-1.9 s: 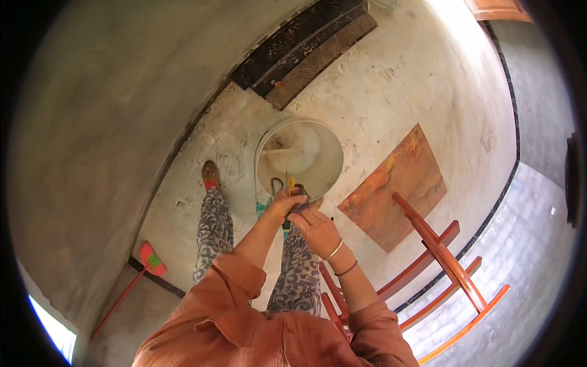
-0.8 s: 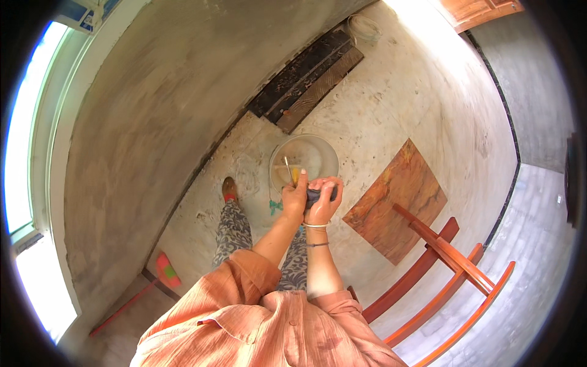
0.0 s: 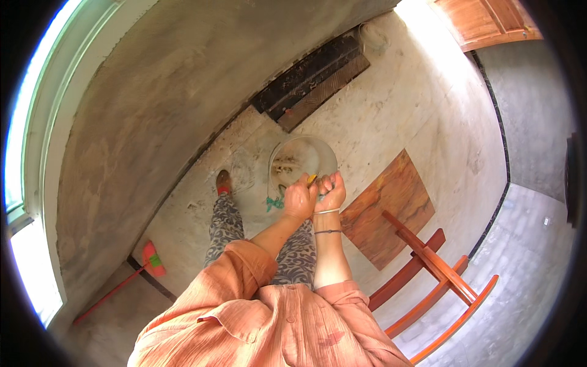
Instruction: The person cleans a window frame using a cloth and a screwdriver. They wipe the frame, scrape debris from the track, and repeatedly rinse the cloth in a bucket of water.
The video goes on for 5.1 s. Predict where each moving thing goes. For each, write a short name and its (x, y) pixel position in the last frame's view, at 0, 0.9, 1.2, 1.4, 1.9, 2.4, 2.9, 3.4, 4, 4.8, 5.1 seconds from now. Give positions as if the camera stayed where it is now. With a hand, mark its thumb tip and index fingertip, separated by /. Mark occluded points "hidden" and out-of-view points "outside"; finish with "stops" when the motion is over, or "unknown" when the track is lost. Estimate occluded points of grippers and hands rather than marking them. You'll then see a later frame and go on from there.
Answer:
dark gray cloth: (320, 194) (262, 173) (205, 216) (166, 219) (102, 238) (87, 244) (80, 254) (56, 206) (98, 96) (57, 182) (56, 205)
green-handled screwdriver: hidden (200, 146) (165, 188) (131, 199) (108, 241) (96, 265) (89, 236) (116, 222) (101, 77) (65, 194) (64, 216)
yellow and blue toothbrush: (311, 181) (205, 151) (171, 192) (135, 200) (95, 227) (80, 243) (62, 240) (43, 187) (102, 107) (84, 251) (82, 263)
left hand: (313, 183)/(309, 181) (222, 153)/(224, 161) (191, 214)/(195, 181) (152, 212)/(151, 208) (101, 234)/(104, 226) (84, 245)/(82, 239) (70, 250)/(71, 235) (44, 188)/(42, 172) (100, 99)/(91, 93) (79, 243)/(78, 241) (78, 257)/(76, 253)
right hand: (339, 171)/(333, 180) (292, 149)/(292, 139) (181, 206)/(187, 185) (156, 202)/(153, 184) (116, 268)/(111, 253) (104, 275)/(93, 268) (101, 254)/(96, 239) (126, 232)/(113, 212) (110, 82)/(105, 74) (69, 203)/(65, 190) (66, 221)/(61, 210)

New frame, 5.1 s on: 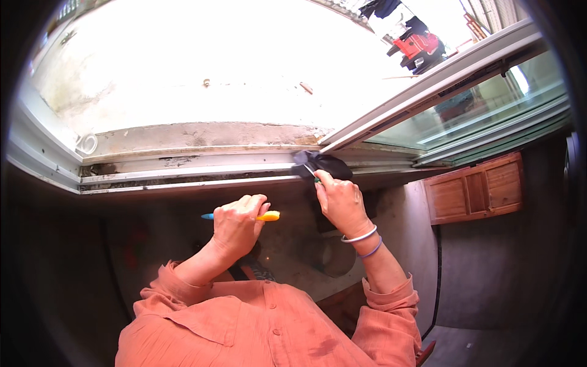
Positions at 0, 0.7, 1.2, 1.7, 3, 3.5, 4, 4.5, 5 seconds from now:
dark gray cloth: (321, 166) (285, 172) (178, 166) (291, 194) (405, 178) (398, 177) (363, 186) (292, 192) (145, 193)
green-handled screwdriver: (316, 179) (318, 170) (193, 170) (298, 216) (416, 166) (410, 181) (397, 174) (324, 179) (168, 185)
yellow and blue toothbrush: (259, 217) (227, 209) (152, 171) (284, 222) (403, 166) (347, 230) (321, 226) (317, 230) (129, 196)
left hand: (266, 208)/(263, 203) (230, 196)/(227, 190) (159, 172)/(148, 161) (289, 204)/(288, 199) (398, 170)/(396, 168) (349, 232)/(350, 225) (323, 229)/(323, 222) (316, 231)/(317, 225) (147, 199)/(126, 176)
right hand: (320, 185)/(322, 174) (318, 176)/(313, 165) (201, 181)/(197, 165) (298, 225)/(303, 206) (421, 171)/(421, 174) (407, 184)/(409, 179) (395, 178)/(398, 175) (325, 186)/(340, 181) (168, 195)/(187, 188)

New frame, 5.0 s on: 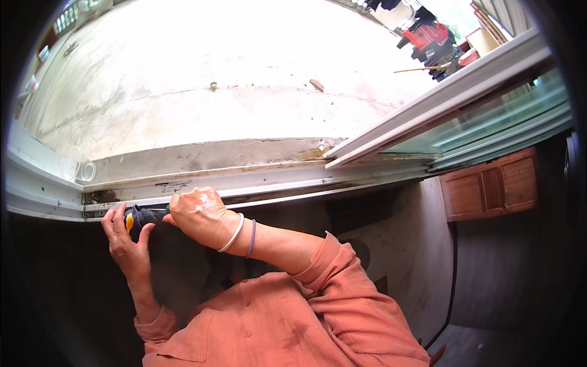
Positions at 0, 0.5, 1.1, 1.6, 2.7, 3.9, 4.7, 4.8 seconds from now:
dark gray cloth: (144, 219) (129, 229) (141, 254) (307, 223) (387, 183) (277, 203) (157, 208) (152, 211)
green-handled screwdriver: (166, 210) (157, 228) (183, 254) (364, 209) (408, 179) (321, 189) (227, 206) (219, 204)
yellow and blue toothbrush: (129, 222) (99, 231) (80, 249) (238, 223) (372, 194) (294, 252) (148, 249) (147, 256)
left hand: (148, 224)/(125, 204) (100, 226)/(96, 204) (90, 230)/(95, 244) (267, 213)/(262, 221) (369, 197)/(370, 185) (294, 229)/(291, 211) (148, 226)/(139, 216) (145, 231)/(135, 222)
right hand: (167, 220)/(185, 212) (158, 240)/(181, 232) (180, 276)/(182, 260) (344, 212)/(353, 210) (404, 182)/(417, 180) (318, 195)/(329, 190) (229, 211)/(245, 205) (220, 212)/(233, 204)

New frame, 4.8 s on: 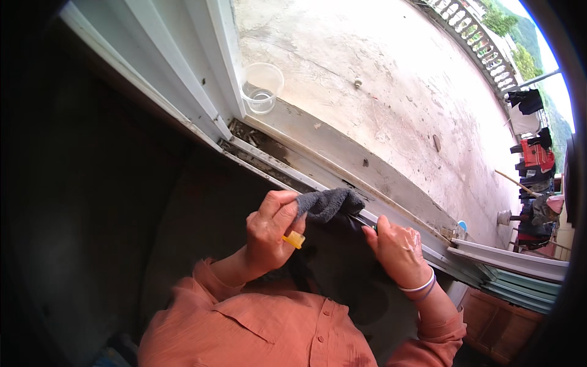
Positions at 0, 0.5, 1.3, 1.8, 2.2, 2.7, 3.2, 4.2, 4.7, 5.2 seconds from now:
dark gray cloth: (330, 205) (299, 189) (252, 170) (244, 155) (249, 154) (259, 137) (370, 101) (383, 245) (332, 198) (287, 160)
green-handled screwdriver: (371, 227) (331, 208) (301, 191) (273, 168) (279, 164) (357, 146) (411, 136) (383, 233) (389, 218) (327, 167)
yellow and blue toothbrush: (291, 239) (286, 239) (259, 233) (255, 208) (266, 205) (298, 198) (399, 44) (330, 233) (291, 226) (281, 186)
left hand: (302, 213)/(303, 201) (294, 218)/(293, 208) (265, 210)/(263, 197) (260, 187)/(256, 178) (266, 187)/(262, 174) (292, 185)/(292, 174) (402, 72)/(393, 64) (356, 220)/(356, 212) (287, 209)/(294, 195) (272, 182)/(269, 168)
right hand: (368, 234)/(384, 236) (332, 220)/(343, 211) (298, 200)/(315, 195) (272, 178)/(290, 177) (274, 173)/(292, 173) (296, 169)/(300, 170) (417, 144)/(420, 151) (382, 241)/(392, 234) (382, 224)/(395, 220) (323, 175)/(344, 174)

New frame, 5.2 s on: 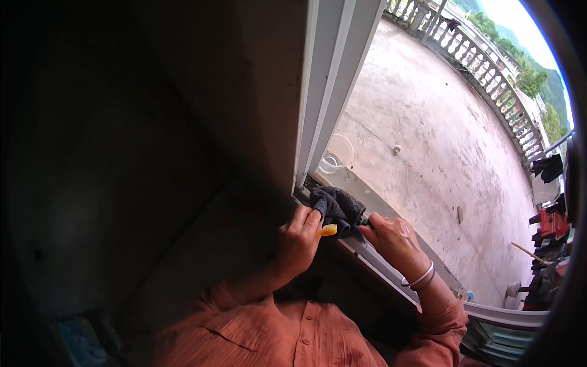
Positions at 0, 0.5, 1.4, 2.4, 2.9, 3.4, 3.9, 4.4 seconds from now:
dark gray cloth: (337, 210) (322, 196) (314, 185) (442, 151) (421, 216) (410, 252) (355, 225) (322, 196)
green-handled screwdriver: (365, 222) (358, 215) (341, 206) (433, 198) (453, 247) (429, 294) (398, 249) (356, 213)
yellow and blue toothbrush: (327, 230) (320, 221) (317, 228) (443, 175) (437, 182) (353, 239) (262, 219) (284, 250)
left hand: (319, 225)/(321, 214) (312, 216)/(313, 201) (311, 216)/(313, 194) (432, 177)/(433, 166) (428, 189)/(422, 188) (362, 244)/(372, 238) (284, 219)/(293, 212) (299, 240)/(309, 224)
right hand: (361, 228)/(377, 230) (356, 221)/(372, 226) (337, 209)/(343, 212) (431, 204)/(426, 213) (450, 248)/(452, 256) (426, 300)/(435, 297) (395, 255)/(409, 257) (353, 217)/(370, 219)

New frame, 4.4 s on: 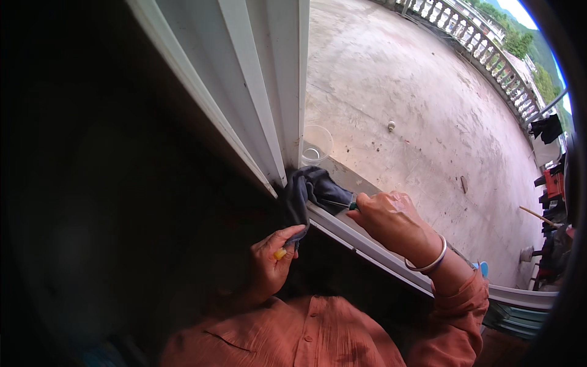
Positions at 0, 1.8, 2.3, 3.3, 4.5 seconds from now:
dark gray cloth: (312, 194) (379, 205) (358, 224) (389, 204) (386, 207)
green-handled screwdriver: (351, 206) (352, 214) (328, 183) hidden (327, 196)
yellow and blue toothbrush: (280, 254) (308, 246) (310, 239) (323, 236) (321, 237)
left hand: (294, 242)/(302, 225) (317, 241)/(321, 235) (318, 236)/(319, 230) (327, 236)/(325, 229) (326, 235)/(324, 230)
right hand: (347, 211)/(367, 211) (353, 224)/(370, 224) (330, 188)/(345, 185) (335, 193)/(338, 190) (328, 201)/(339, 202)

